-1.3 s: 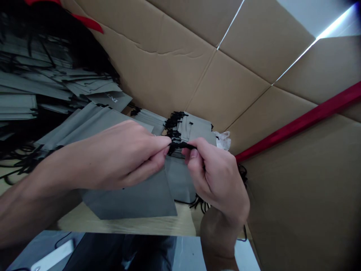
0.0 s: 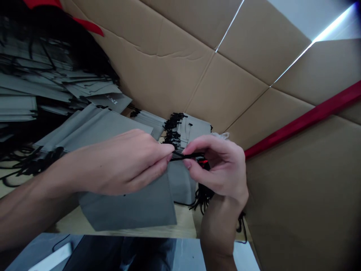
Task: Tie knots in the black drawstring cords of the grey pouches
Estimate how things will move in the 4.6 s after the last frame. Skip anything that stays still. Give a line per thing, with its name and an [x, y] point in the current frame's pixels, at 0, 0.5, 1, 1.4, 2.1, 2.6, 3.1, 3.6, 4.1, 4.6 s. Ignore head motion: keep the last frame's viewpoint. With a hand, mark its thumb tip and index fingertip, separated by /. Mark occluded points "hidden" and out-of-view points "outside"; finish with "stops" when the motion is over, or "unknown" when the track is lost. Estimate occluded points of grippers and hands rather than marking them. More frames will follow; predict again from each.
grey pouch with black drawstring: [130, 197] [127, 198] [134, 205] [131, 195] [133, 190] [134, 198] [129, 215] [166, 177] [163, 183] [165, 179]
left hand: [170, 161]/[157, 174] [168, 162]/[154, 174] [170, 162]/[153, 178] [170, 152]/[154, 168] [172, 146]/[154, 161] [175, 158]/[159, 174] [178, 165]/[150, 181] [189, 146]/[189, 147] [198, 149]/[185, 151] [187, 142]/[186, 151]
right hand: [183, 161]/[183, 157] [180, 161]/[182, 158] [182, 160]/[187, 147] [190, 151]/[195, 140] [193, 157]/[196, 157] [181, 164]/[190, 154] [185, 161]/[196, 152] [183, 147]/[196, 146] [189, 144]/[189, 143] [191, 146]/[189, 147]

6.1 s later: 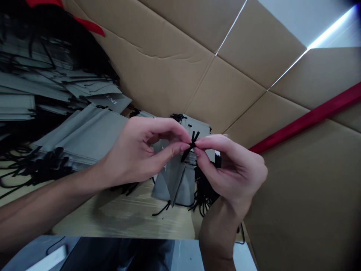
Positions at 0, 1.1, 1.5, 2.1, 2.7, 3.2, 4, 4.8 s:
grey pouch with black drawstring: [174, 177] [170, 188] [164, 194] [165, 187] [160, 195] [176, 191] [126, 201] [149, 183]
left hand: [192, 146]/[191, 148] [180, 161]/[179, 166] [183, 163]/[180, 164] [180, 159]/[177, 164] [183, 160]/[182, 162] [182, 161]/[180, 164] [191, 163]/[185, 173] [179, 160]/[174, 175]
right hand: [198, 149]/[195, 150] [194, 160]/[190, 164] [191, 161]/[191, 161] [192, 158]/[189, 164] [195, 159]/[193, 161] [194, 159]/[194, 164] [194, 171]/[199, 152] [189, 166]/[195, 167]

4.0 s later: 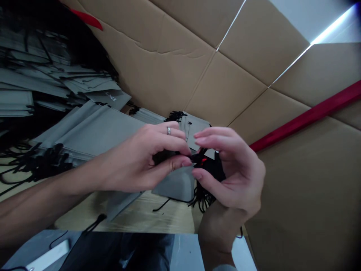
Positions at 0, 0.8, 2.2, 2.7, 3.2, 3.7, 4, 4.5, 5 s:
grey pouch with black drawstring: [127, 196] [149, 178] [131, 196] [125, 198] [123, 198] [123, 195] [123, 195] [118, 198] [116, 196]
left hand: [191, 159]/[185, 169] [179, 156]/[174, 171] [175, 156]/[171, 174] [174, 165]/[169, 184] [173, 156]/[164, 174] [171, 153]/[167, 171] [170, 153]/[168, 172] [179, 168]/[170, 188] [172, 156]/[169, 174]
right hand: [194, 167]/[199, 148] [189, 162]/[195, 162] [184, 165]/[188, 163] [183, 176]/[192, 158] [198, 153]/[194, 154] [197, 158]/[199, 141] [183, 169]/[187, 161] [186, 174]/[194, 164] [197, 155]/[183, 155]

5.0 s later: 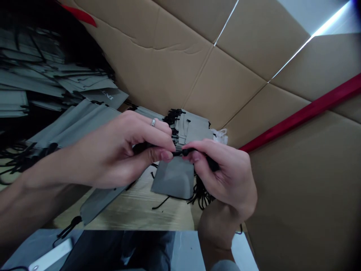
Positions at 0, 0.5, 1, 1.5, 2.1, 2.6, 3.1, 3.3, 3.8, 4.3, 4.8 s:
grey pouch with black drawstring: [110, 194] [109, 193] [140, 171] [176, 158] [183, 118] [167, 189] [170, 173] [171, 172] [177, 177] [173, 184] [173, 179]
left hand: [168, 153]/[165, 172] [165, 154]/[166, 174] [185, 159]/[149, 180] [175, 152]/[176, 131] unknown
right hand: [194, 152]/[180, 152] [195, 139]/[182, 149] [185, 154]/[179, 126] [197, 141]/[207, 134] [210, 144]/[201, 143] [176, 159]/[183, 170] [195, 146]/[191, 148] [196, 148]/[191, 152] [192, 154]/[189, 156] [188, 162]/[183, 165] [187, 153]/[183, 154]

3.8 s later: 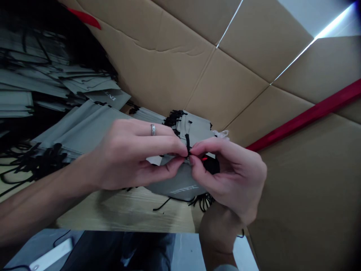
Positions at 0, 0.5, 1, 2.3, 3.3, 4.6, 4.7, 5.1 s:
grey pouch with black drawstring: [179, 179] [175, 187] [175, 181] [174, 171] [178, 179] [176, 182] [181, 175] [172, 184]
left hand: [181, 155]/[182, 158] [179, 160]/[178, 165] [177, 155]/[178, 163] [181, 152]/[178, 157] [178, 159]/[187, 160] [192, 158]/[190, 163] [191, 157]/[183, 169] [186, 160]/[174, 175]
right hand: [195, 156]/[192, 159] [190, 164]/[186, 167] [189, 155]/[185, 156] [194, 151]/[188, 159] [194, 151]/[188, 158] [204, 152]/[210, 150] [205, 153]/[213, 147] [199, 153]/[207, 148]

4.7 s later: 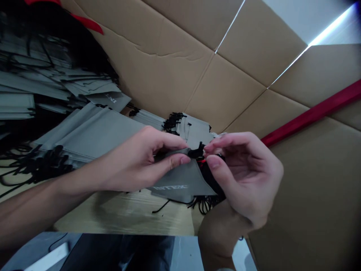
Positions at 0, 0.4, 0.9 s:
grey pouch with black drawstring: [180, 177] [172, 186] [164, 190]
left hand: [190, 159]/[183, 171] [186, 162]/[174, 177] [184, 162]/[166, 178]

